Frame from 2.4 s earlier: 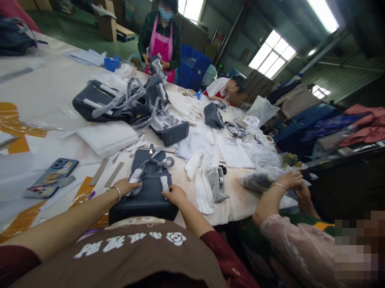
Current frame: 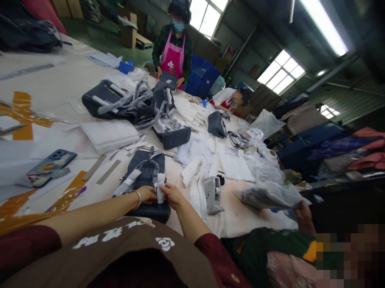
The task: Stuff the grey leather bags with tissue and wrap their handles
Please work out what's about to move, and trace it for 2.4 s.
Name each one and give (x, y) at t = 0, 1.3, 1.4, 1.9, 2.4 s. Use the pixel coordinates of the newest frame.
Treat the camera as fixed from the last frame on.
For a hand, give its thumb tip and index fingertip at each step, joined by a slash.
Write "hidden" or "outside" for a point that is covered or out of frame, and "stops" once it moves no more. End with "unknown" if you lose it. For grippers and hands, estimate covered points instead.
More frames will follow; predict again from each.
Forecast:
right hand: (160, 185)/(161, 188) (157, 186)/(154, 192) (157, 187)/(156, 193) (158, 187)/(157, 197) (162, 191)/(161, 198)

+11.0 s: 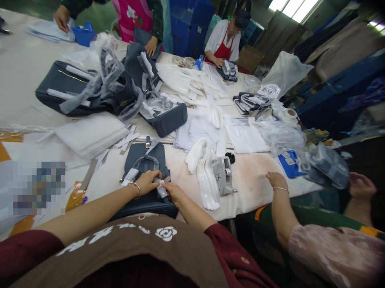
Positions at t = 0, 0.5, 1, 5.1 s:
grey leather bag: (146, 180) (145, 181) (141, 189) hidden
left hand: (158, 183)/(161, 179) (158, 182)/(148, 176) (160, 184)/(162, 187) unknown
right hand: (254, 171)/(250, 177) (274, 178)/(268, 178) (203, 177)/(201, 177) (239, 187)/(240, 189)

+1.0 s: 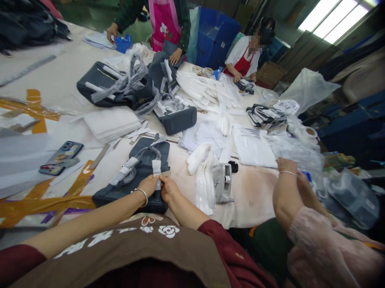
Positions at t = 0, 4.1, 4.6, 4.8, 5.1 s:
right hand: (199, 177)/(198, 177) (236, 196)/(237, 198) (233, 205)/(236, 207) unknown

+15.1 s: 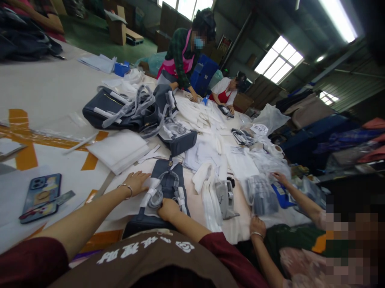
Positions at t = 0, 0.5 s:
left hand: (147, 187)/(150, 175) (153, 186)/(155, 183)
right hand: (158, 209)/(157, 205) (158, 204)/(161, 198)

